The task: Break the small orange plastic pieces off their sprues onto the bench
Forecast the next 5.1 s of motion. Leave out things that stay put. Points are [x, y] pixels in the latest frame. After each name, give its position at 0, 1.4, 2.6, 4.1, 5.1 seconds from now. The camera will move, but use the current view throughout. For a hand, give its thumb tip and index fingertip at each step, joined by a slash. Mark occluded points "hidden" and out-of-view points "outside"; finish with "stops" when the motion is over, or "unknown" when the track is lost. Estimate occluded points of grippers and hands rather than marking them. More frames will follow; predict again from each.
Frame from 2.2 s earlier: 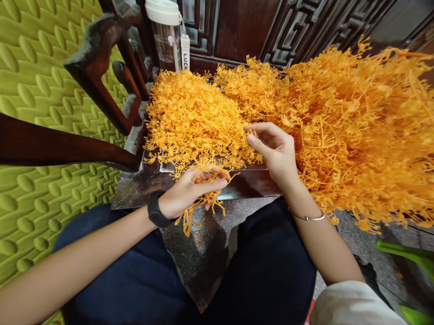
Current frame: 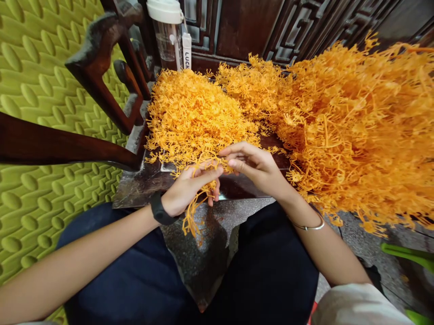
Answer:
orange plastic sprue, mostly stripped: [199, 194] [190, 192] [180, 207] [190, 196] [197, 192]
left hand: [227, 168]/[222, 178] [223, 172]/[217, 175] [213, 213]/[209, 215] [220, 161]/[226, 177] [225, 177]/[221, 164]
right hand: [228, 165]/[222, 159] [226, 169]/[227, 170] [229, 209]/[233, 217] [218, 191]/[208, 177] [226, 178]/[227, 172]

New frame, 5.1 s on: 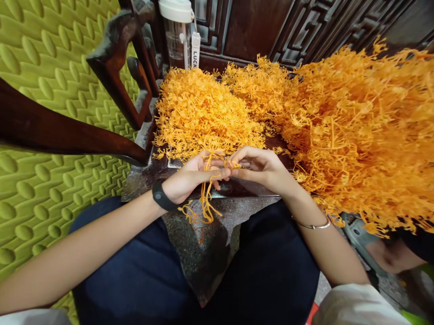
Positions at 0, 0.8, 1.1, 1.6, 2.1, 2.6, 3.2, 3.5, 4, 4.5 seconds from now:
orange plastic sprue, mostly stripped: [205, 188] [207, 194] [207, 198] [206, 197] [212, 208] [201, 202] [200, 202] [206, 198] [218, 190] [300, 171]
left hand: [233, 174]/[229, 162] [231, 175]/[232, 181] [232, 174]/[238, 178] [235, 166]/[230, 170] [236, 182]/[234, 186] [220, 158]/[235, 173] [210, 149]/[238, 159] [203, 150]/[237, 160] [217, 157]/[219, 136] [201, 139]/[223, 167]
right hand: [235, 175]/[235, 169] [233, 168]/[232, 171] [236, 167]/[237, 168] [236, 157]/[239, 161] [276, 124]/[282, 123] [266, 131]/[268, 129] [260, 137]/[259, 144] [228, 189]/[229, 189] [226, 177]/[225, 174] [259, 149]/[254, 151]

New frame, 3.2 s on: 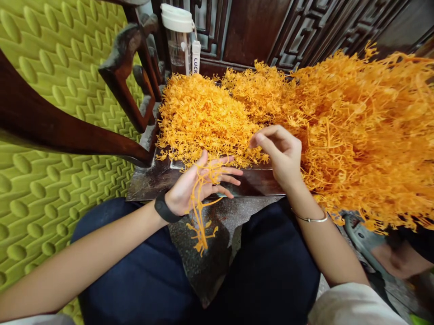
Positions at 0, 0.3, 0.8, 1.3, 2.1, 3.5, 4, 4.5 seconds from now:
orange plastic sprue, mostly stripped: [201, 200] [207, 197] [218, 188] [295, 169] [238, 198] [221, 195] [220, 201] [226, 226]
left hand: [210, 149]/[237, 159] [203, 150]/[236, 159] [217, 157]/[218, 138] [201, 139]/[222, 166] [233, 183]/[234, 171] [231, 175]/[224, 175] [237, 193]/[232, 188] [240, 212]/[247, 202]
right hand: [257, 138]/[256, 144] [228, 187]/[229, 187] [226, 176]/[224, 173] [256, 148]/[252, 151] [234, 179]/[235, 174] [234, 180]/[225, 174] [237, 188]/[236, 188] [252, 205]/[258, 204]

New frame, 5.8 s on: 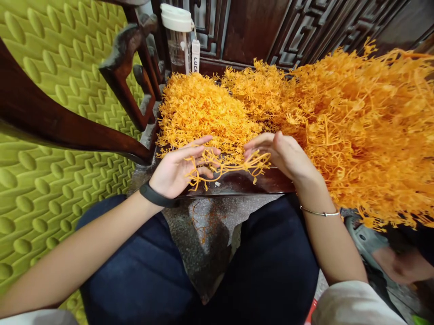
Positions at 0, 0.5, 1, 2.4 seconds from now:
orange plastic sprue, mostly stripped: [225, 167] [233, 155] [237, 152] [254, 238]
left hand: [203, 151]/[215, 137] [193, 136]/[213, 133] [196, 137]/[217, 136] [195, 133]/[212, 146]
right hand: [265, 140]/[246, 148] [261, 139]/[257, 149] [260, 130]/[257, 145] [259, 216]/[259, 226]

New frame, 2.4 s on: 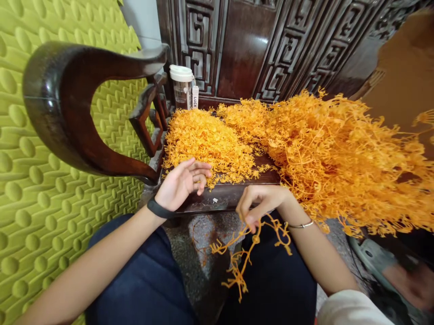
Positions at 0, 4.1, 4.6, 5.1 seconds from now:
orange plastic sprue full of small pieces: hidden hidden [366, 82] [327, 95]
right hand: [250, 225]/[252, 236] [375, 94]/[365, 72] [427, 13]/[425, 23] unknown

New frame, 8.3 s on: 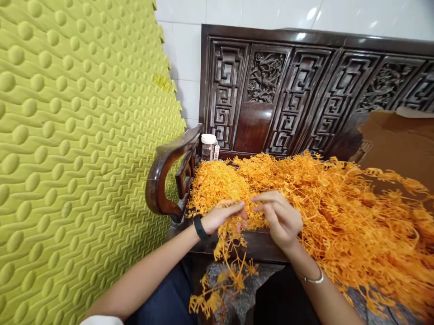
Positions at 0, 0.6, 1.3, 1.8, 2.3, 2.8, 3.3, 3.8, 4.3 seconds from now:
orange plastic sprue full of small pieces: [227, 257] [230, 259] [221, 238] [213, 231] [249, 286] [238, 287] [229, 300] [238, 285] [247, 278]
small clump of orange plastic sprigs: [258, 171] [258, 171] [258, 171] [258, 171] [258, 171] [258, 171] [258, 171] [261, 167] [270, 166]
left hand: [246, 203]/[246, 220] [243, 207]/[244, 209] [233, 194]/[241, 202] [184, 196]/[211, 208] [274, 291]/[299, 317] [259, 297]/[257, 301] [254, 317]/[250, 309] [252, 297]/[248, 291] [239, 285]/[238, 288]
right hand: [262, 208]/[252, 212] [240, 206]/[241, 204] [250, 190]/[248, 193] [239, 202]/[237, 204] [227, 230]/[225, 234] [214, 219]/[212, 214] [237, 183]/[233, 184] [253, 172]/[253, 166] [276, 158]/[276, 153]

